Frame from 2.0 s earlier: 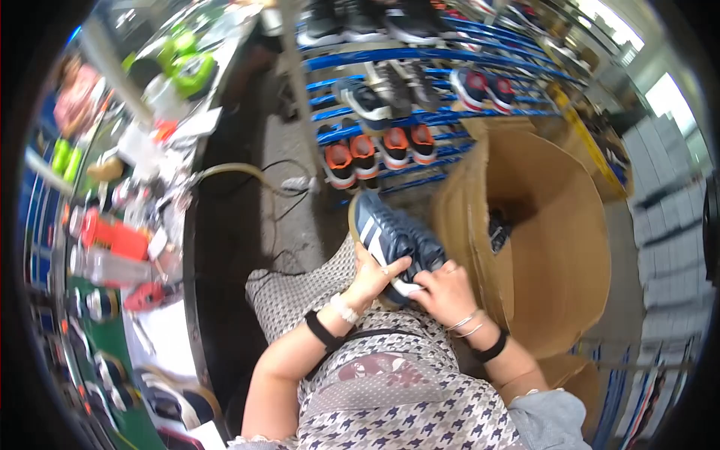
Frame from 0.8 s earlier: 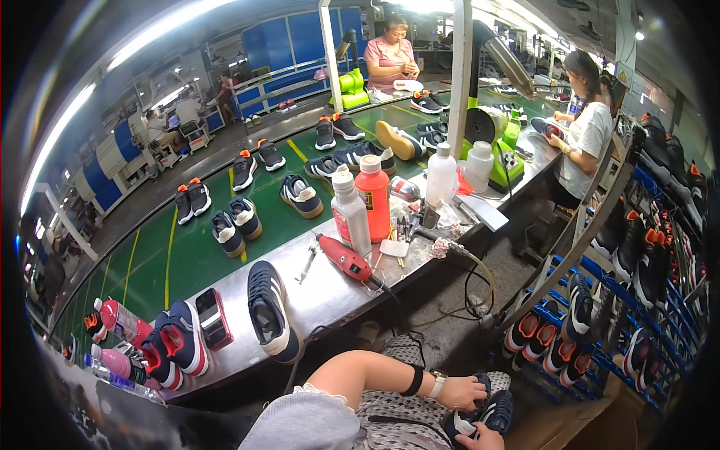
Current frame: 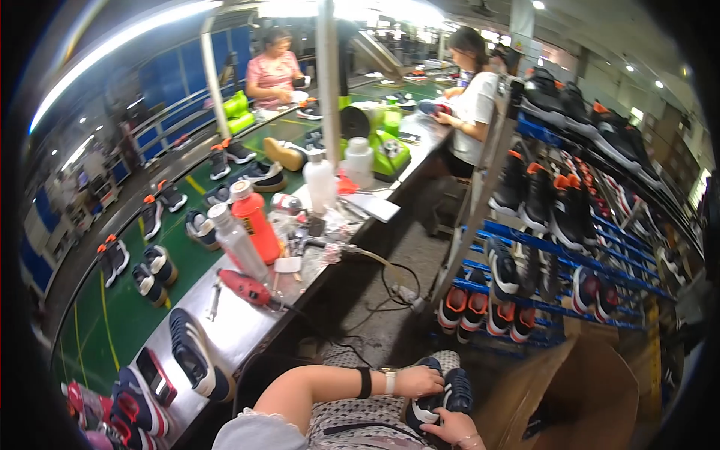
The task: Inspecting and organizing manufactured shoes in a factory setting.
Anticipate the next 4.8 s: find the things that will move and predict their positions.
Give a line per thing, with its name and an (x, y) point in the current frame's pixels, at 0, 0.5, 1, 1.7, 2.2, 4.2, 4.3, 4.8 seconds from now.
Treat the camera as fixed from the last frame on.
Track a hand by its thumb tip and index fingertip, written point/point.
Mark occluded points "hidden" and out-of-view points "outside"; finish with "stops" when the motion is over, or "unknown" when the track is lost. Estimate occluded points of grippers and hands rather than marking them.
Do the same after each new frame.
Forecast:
pair of navy sneakers with white stripes: (441, 394) (440, 396) (441, 394) (437, 401) (436, 398) (439, 391) (437, 387) (176, 304)
left hand: (431, 396)/(436, 391) (426, 401)/(437, 399) (425, 393)/(432, 384) (424, 382)/(430, 377) (420, 376)/(424, 376) (414, 375)/(411, 371) (400, 371)/(397, 368) (339, 392)/(338, 387)
right hand: (421, 429)/(435, 416) (421, 430)/(434, 420) (418, 429)/(434, 421) (419, 425)/(433, 414) (417, 425)/(431, 412) (434, 424)/(443, 413) (439, 422)/(448, 411) (210, 352)/(193, 319)

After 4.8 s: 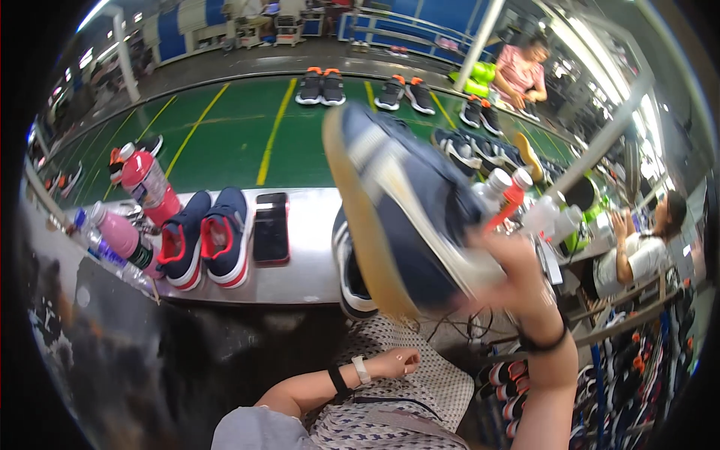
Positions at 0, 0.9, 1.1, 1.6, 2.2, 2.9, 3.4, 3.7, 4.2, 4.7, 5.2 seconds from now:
pair of navy sneakers with white stripes: (411, 208) hidden hidden hidden hidden hidden hidden (431, 231) stops
navy sneaker with white stripes: hidden outside outside outside outside outside (490, 448) (457, 422) (465, 422) stops
navy sneaker with white stripes: hidden outside outside outside outside outside outside (476, 442) stops
left hand: (415, 368)/(415, 363) (459, 420)/(463, 418) (473, 435)/(477, 434) outside outside outside (468, 448)/(488, 418) (449, 424)/(456, 402) (454, 420)/(474, 413) (443, 418)/(447, 418) (461, 425)/(470, 425)
right hand: (462, 299)/(470, 260) outside outside outside outside outside outside (428, 448)/(444, 444) (432, 449)/(442, 436) stops

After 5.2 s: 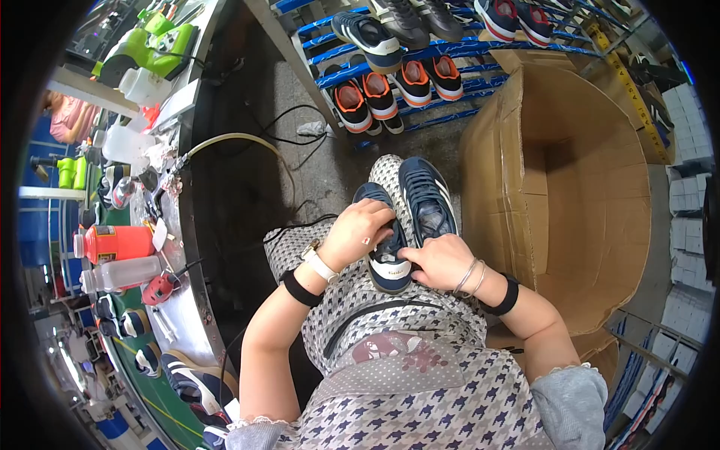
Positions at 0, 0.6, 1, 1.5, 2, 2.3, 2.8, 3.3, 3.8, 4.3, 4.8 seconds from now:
navy sneaker with white stripes: (382, 236) (389, 231) (378, 238) (362, 269) (355, 262) (367, 270) (364, 259) (365, 256) (377, 249) (365, 244) (370, 260)
navy sneaker with white stripes: (426, 202) (430, 203) (416, 202) (387, 218) (382, 212) (400, 205) (403, 208) (403, 205) (402, 206) (390, 209) (387, 214)
left hand: (388, 234)/(392, 219) (380, 229)/(383, 219) (382, 228)/(378, 214) (362, 242)/(365, 217) (367, 239)/(362, 220) (410, 220)/(401, 201) (388, 198)/(389, 182) (384, 198)/(385, 183) (391, 240)/(365, 204) (379, 239)/(360, 210) (383, 229)/(378, 221)
right hand: (417, 274)/(407, 258) (423, 271)/(416, 260) (411, 258)/(406, 257) (432, 260)/(417, 259) (426, 264)/(416, 261) (417, 263)/(416, 262) (408, 263)/(408, 261) (407, 264)/(406, 260) (428, 265)/(420, 262) (414, 258)/(403, 252) (417, 255)/(405, 248)

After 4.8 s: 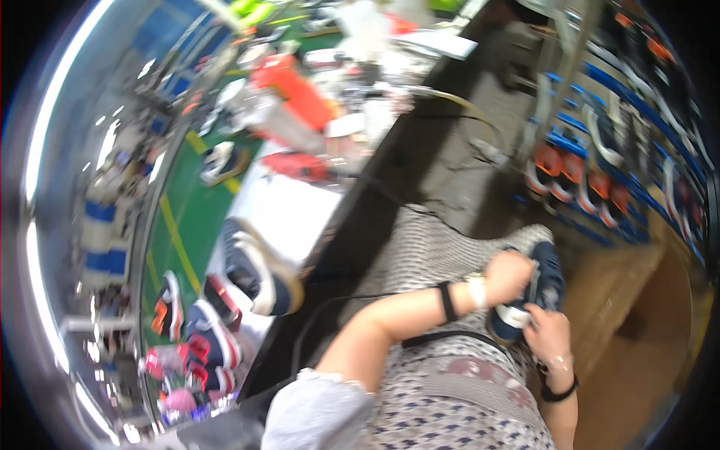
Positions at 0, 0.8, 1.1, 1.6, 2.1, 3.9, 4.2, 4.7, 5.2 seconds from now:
navy sneaker with white stripes: (510, 301) (498, 293) (498, 294) (486, 281) (494, 279) stops
navy sneaker with white stripes: (261, 270) (261, 270) (261, 270) (261, 270) (261, 270) (525, 300) (520, 289) (508, 298) (507, 296)
left hand: (516, 282)/(518, 274) (499, 261)/(507, 249) (499, 261)/(506, 248) (499, 265)/(512, 256) (544, 233)/(546, 221) (518, 272)/(522, 265) (502, 273)/(517, 260) (486, 257)/(500, 236) (488, 256)/(501, 236)
right hand: (530, 322)/(526, 311) (520, 321)/(517, 306) (521, 319)/(518, 305) (552, 296)/(556, 278) (536, 305)/(538, 297) (523, 345)/(532, 299) (511, 339)/(502, 319) (522, 334)/(511, 311) (524, 333)/(513, 308)

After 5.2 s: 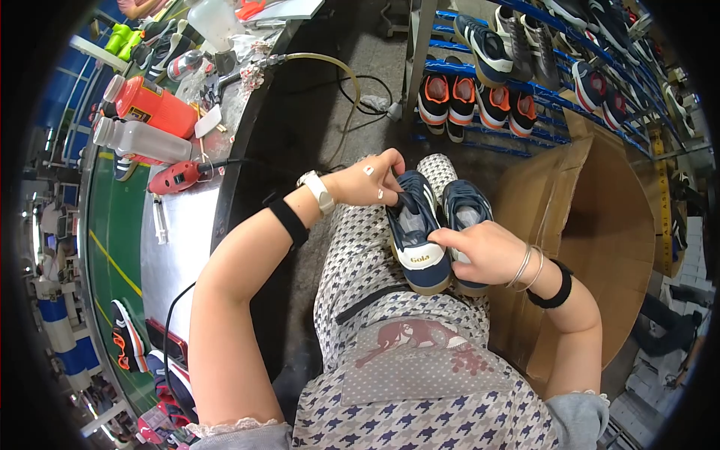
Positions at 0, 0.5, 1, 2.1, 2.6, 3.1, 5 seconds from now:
navy sneaker with white stripes: (467, 216) (473, 239) (471, 237) (468, 232) (476, 224) (494, 236) (496, 237)
navy sneaker with white stripes: (417, 231) (375, 215) (399, 202) (441, 173) stops
navy sneaker with white stripes: (484, 48) (484, 48) (484, 48) (484, 48) (483, 48) (500, 172) (462, 236)
left hand: (390, 198)/(398, 175) (351, 193)/(349, 182) (374, 196)/(374, 177) (458, 100)/(462, 91) (484, 82)/(483, 63) (465, 241)/(478, 214) (472, 205)/(475, 188)
right hand: (458, 264)/(434, 242) (476, 278)/(468, 245) (473, 279)/(466, 250) (462, 274)/(460, 255) (473, 269)/(471, 249) (494, 261)/(496, 220) (476, 275)/(472, 260)

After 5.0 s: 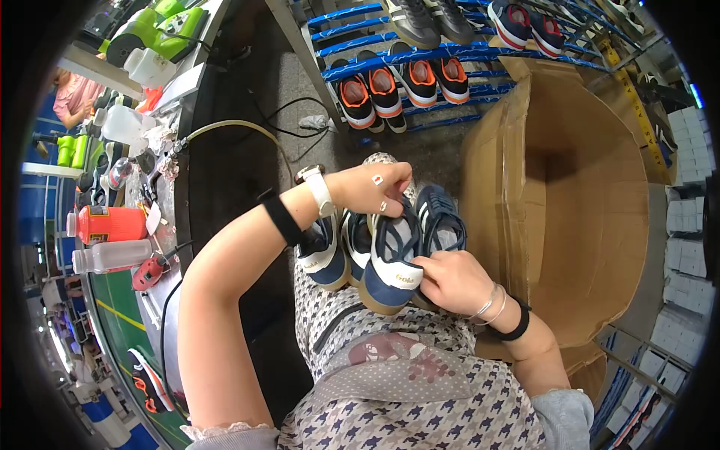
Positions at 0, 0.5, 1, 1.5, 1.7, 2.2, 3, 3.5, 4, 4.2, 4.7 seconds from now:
navy sneaker with white stripes: (357, 242) (367, 237) (367, 233) (362, 156) (394, 67) (365, 25) (361, 40) (361, 40) (361, 40) (361, 40) hidden
navy sneaker with white stripes: (441, 231) (455, 222) (451, 211) (504, 153) (514, 75) (442, 13) (449, 24) (449, 24) (449, 24) (449, 24) hidden
navy sneaker with white stripes: (322, 247) (321, 222) (327, 221) (319, 177) (336, 63) (323, 29) (330, 41) (330, 41) (330, 41) (330, 41) hidden
navy sneaker with white stripes: (393, 250) (416, 242) (413, 234) (471, 164) (477, 85) (404, 18) (398, 30) (398, 30) (398, 30) (398, 30) hidden
large open cardboard box: (554, 208) (554, 208) (554, 208) (554, 208) (554, 208) (554, 208) (554, 208) (551, 219) (568, 197) (575, 203) (561, 214)
left hand: (398, 212)/(396, 192) (348, 262)/(355, 219) (371, 280)/(365, 251) (361, 198)/(345, 172) (397, 131)/(370, 95) (373, 61)/(359, 42) (334, 229)/(333, 214) (344, 211)/(344, 204) (420, 176)/(417, 174) (489, 144)/(467, 129) (514, 138)/(514, 132)
right hand: (425, 280)/(416, 266) (436, 293)/(435, 264) (434, 294)/(442, 258) (493, 237)/(499, 205) (500, 170)/(514, 139) (420, 58)/(424, 42) (518, 226)/(532, 203) (492, 286)/(499, 288) (507, 260)/(511, 268) (504, 260)/(509, 265) (487, 327)/(487, 328)

